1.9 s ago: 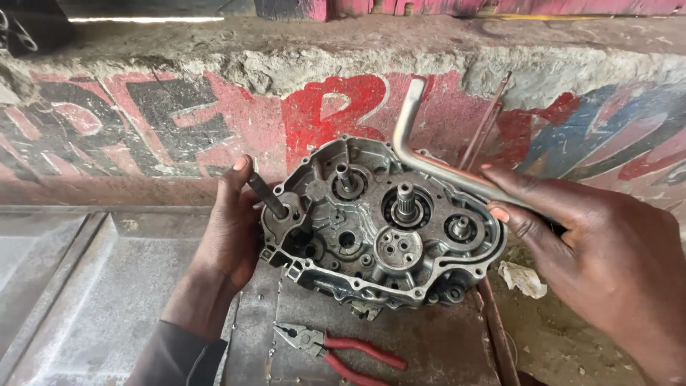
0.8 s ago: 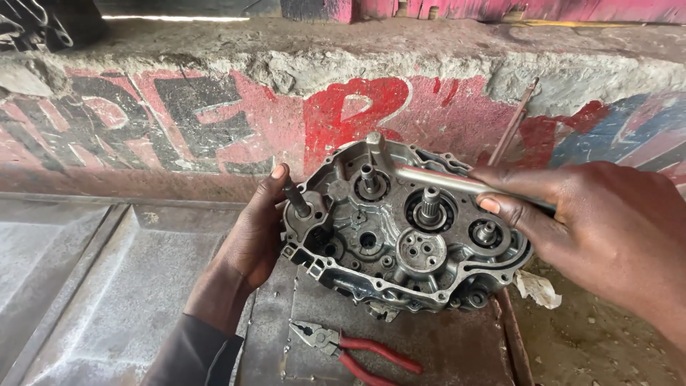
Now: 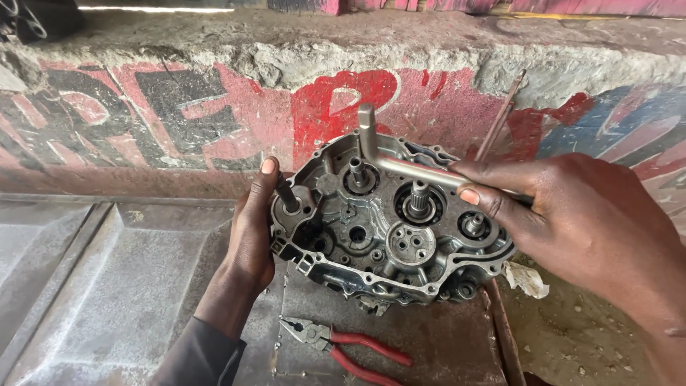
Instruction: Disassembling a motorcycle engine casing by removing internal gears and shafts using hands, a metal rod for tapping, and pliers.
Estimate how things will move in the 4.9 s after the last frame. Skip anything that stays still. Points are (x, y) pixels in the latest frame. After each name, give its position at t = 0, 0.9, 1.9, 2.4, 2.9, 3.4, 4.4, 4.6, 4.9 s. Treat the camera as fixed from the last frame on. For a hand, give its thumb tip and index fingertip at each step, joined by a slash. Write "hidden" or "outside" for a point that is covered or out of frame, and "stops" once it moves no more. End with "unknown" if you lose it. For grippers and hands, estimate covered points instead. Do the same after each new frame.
L-shaped metal socket wrench: (456, 180) (469, 178) (410, 138) (426, 154) (469, 194) (467, 193) (516, 188) (533, 222) (521, 237)
left hand: (269, 163)/(300, 187) (262, 169)/(293, 175) (267, 168)/(281, 211) (270, 170)/(273, 210) (274, 169)/(267, 206) (272, 170)/(277, 209) (238, 218)/(250, 222) (222, 199)/(253, 203) (272, 188)/(303, 199)
right hand: (470, 206)/(458, 164) (485, 198)/(475, 166) (432, 155)/(393, 129) (448, 167)/(413, 149) (494, 216)/(471, 172) (488, 214)/(471, 177) (526, 181)/(497, 182) (538, 175)/(498, 180) (516, 184)/(504, 224)

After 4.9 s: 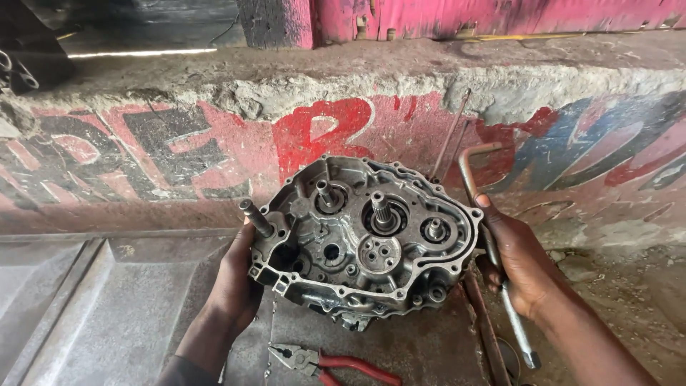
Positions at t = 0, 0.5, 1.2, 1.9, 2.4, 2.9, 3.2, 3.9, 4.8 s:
L-shaped metal socket wrench: (492, 249) (493, 246) (476, 230) (457, 210) (477, 216) (474, 224) (474, 222) (478, 234) (462, 256)
crankcase half with open bearing bores: (364, 228) (363, 231) (316, 266) (346, 250) (349, 252) (357, 258) (357, 258) (365, 257) (343, 251)
crankcase half with crankshaft and gears: (367, 297) (369, 300) (358, 304) (360, 249) (363, 253) (378, 262) (378, 262) (376, 255) (356, 247)
kickstart shaft with spring and gear: (260, 222) (258, 226) (198, 280) (243, 289) (245, 294) (260, 307) (260, 307) (271, 307) (241, 290)
left hand: (254, 218)/(285, 226) (256, 229)/(281, 229) (208, 263)/(236, 275) (227, 275)/(245, 272) (230, 287)/(240, 255) (275, 363)/(219, 312) (413, 374)/(396, 369) (408, 324)/(400, 306) (373, 315)/(380, 318)
right hand: (482, 199)/(477, 238) (486, 211)/(475, 228) (444, 228)/(437, 223) (447, 175)/(419, 185) (473, 225)/(471, 233) (470, 238)/(466, 224) (472, 234)/(472, 232) (479, 254)/(470, 200) (486, 280)/(443, 226)

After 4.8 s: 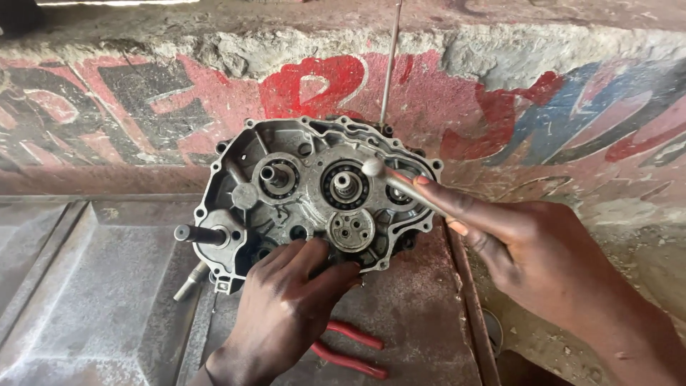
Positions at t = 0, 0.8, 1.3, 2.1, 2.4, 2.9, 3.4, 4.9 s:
L-shaped metal socket wrench: (445, 212) (471, 222) (462, 229) (457, 216) (456, 212) (459, 217) (458, 218) (454, 233)
crankcase half with open bearing bores: (316, 198) (323, 202) (330, 204) (326, 205) stops
left hand: (349, 269)/(356, 271) (366, 282)/(347, 280) (148, 283)/(177, 245) (207, 238)/(225, 176) (206, 236)/(226, 177) (209, 241)/(226, 172) (193, 238)/(230, 169) (198, 238)/(228, 172)
right hand: (468, 237)/(427, 180) (443, 199)/(448, 219) (436, 177)/(436, 200) (408, 181)/(424, 195) (409, 177)/(429, 194) (414, 183)/(435, 196) (412, 186)/(430, 196) (414, 182)/(428, 194)

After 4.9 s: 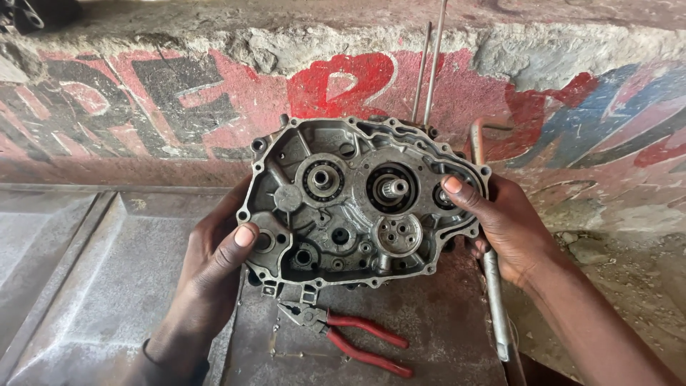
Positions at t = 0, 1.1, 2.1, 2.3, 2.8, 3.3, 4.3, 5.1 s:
L-shaped metal socket wrench: (487, 236) (495, 238) (502, 219) (504, 229) (521, 222) (513, 215) (514, 222) (474, 213)
crankcase half with open bearing bores: (362, 203) (370, 206) (377, 205) (380, 212) (399, 236) (397, 240) outside (153, 171)
left hand: (251, 231)/(268, 167) (265, 231)/(251, 170) (256, 244)/(224, 176) (257, 240)/(235, 182) (247, 256)/(251, 201) (274, 244)/(256, 207) unknown
right hand: (448, 183)/(460, 196) (466, 182)/(490, 205) (513, 170)/(522, 198) (513, 174)/(516, 199) (524, 187)/(521, 187) (526, 188)/(513, 172) (529, 155)/(485, 146) (510, 152)/(479, 158)

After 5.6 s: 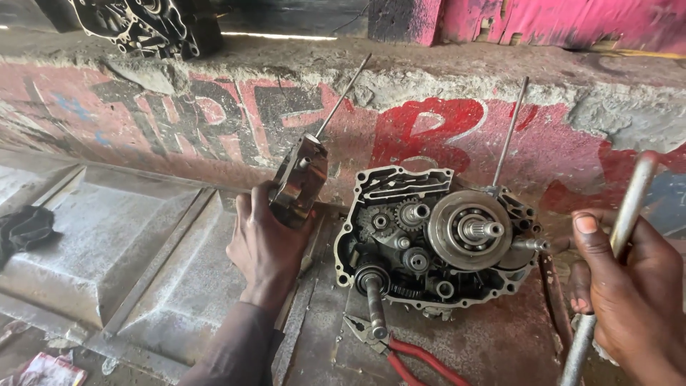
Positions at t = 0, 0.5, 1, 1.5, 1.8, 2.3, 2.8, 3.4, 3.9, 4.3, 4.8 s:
L-shaped metal socket wrench: (608, 270) (579, 287) (561, 311) (530, 316) (527, 328) (495, 328) stops
crankcase half with open bearing bores: (298, 182) (302, 202) stops
kickstart shaft with spring and gear: (372, 289) (372, 289) (372, 289) (377, 288) (376, 290) (327, 267) (328, 264) stops
flat steel gear with holes: (405, 292) (405, 292) (405, 292) (405, 292) (405, 292) (405, 292) (405, 292) (403, 292) (404, 294) (401, 289) (420, 278)
left hand: (318, 214)/(274, 189) (340, 229)/(307, 195) (317, 260)/(318, 205) (393, 314)/(374, 257) (399, 281)/(373, 276) (333, 242)/(332, 279) (313, 245)/(342, 250) (306, 240)/(337, 243) (307, 239)/(343, 244) stops
right hand: (580, 219)/(578, 225) (581, 223)/(549, 239) (549, 252)/(537, 264) (542, 270)/(527, 292) (538, 284)/(530, 290) (519, 302)/(528, 309) (435, 320)/(428, 289) (412, 315)/(403, 284) (418, 317)/(412, 301) (431, 320)/(412, 286) (451, 306)/(434, 274)

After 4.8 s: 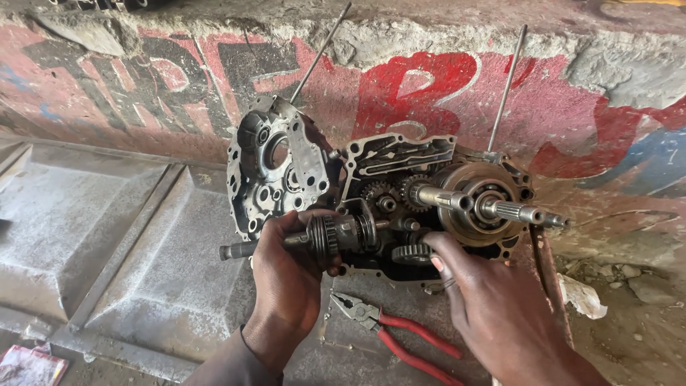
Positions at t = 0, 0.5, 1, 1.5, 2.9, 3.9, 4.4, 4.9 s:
crankcase half with open bearing bores: (280, 172) (280, 172) (280, 172) (280, 172) (278, 178) (276, 177) (233, 189) (232, 191)
kickstart shaft with spring and gear: (311, 238) (310, 241) (309, 241) (328, 265) (233, 211) (234, 232) (185, 243) (180, 231)
flat steel gear with holes: (415, 254) (469, 256) (460, 259) (456, 258) (448, 263) stops
left hand: (285, 218)/(332, 219) (288, 220)/(332, 220) (285, 218)/(330, 222) (311, 221)/(353, 247) (222, 163)/(225, 191) (238, 214)/(227, 213) (186, 215)/(164, 224) (175, 203)/(126, 207)
right hand: (446, 280)/(427, 247) (481, 245)/(482, 261) (478, 235)/(464, 247) (473, 237)/(461, 255) (469, 239)/(456, 257) stops

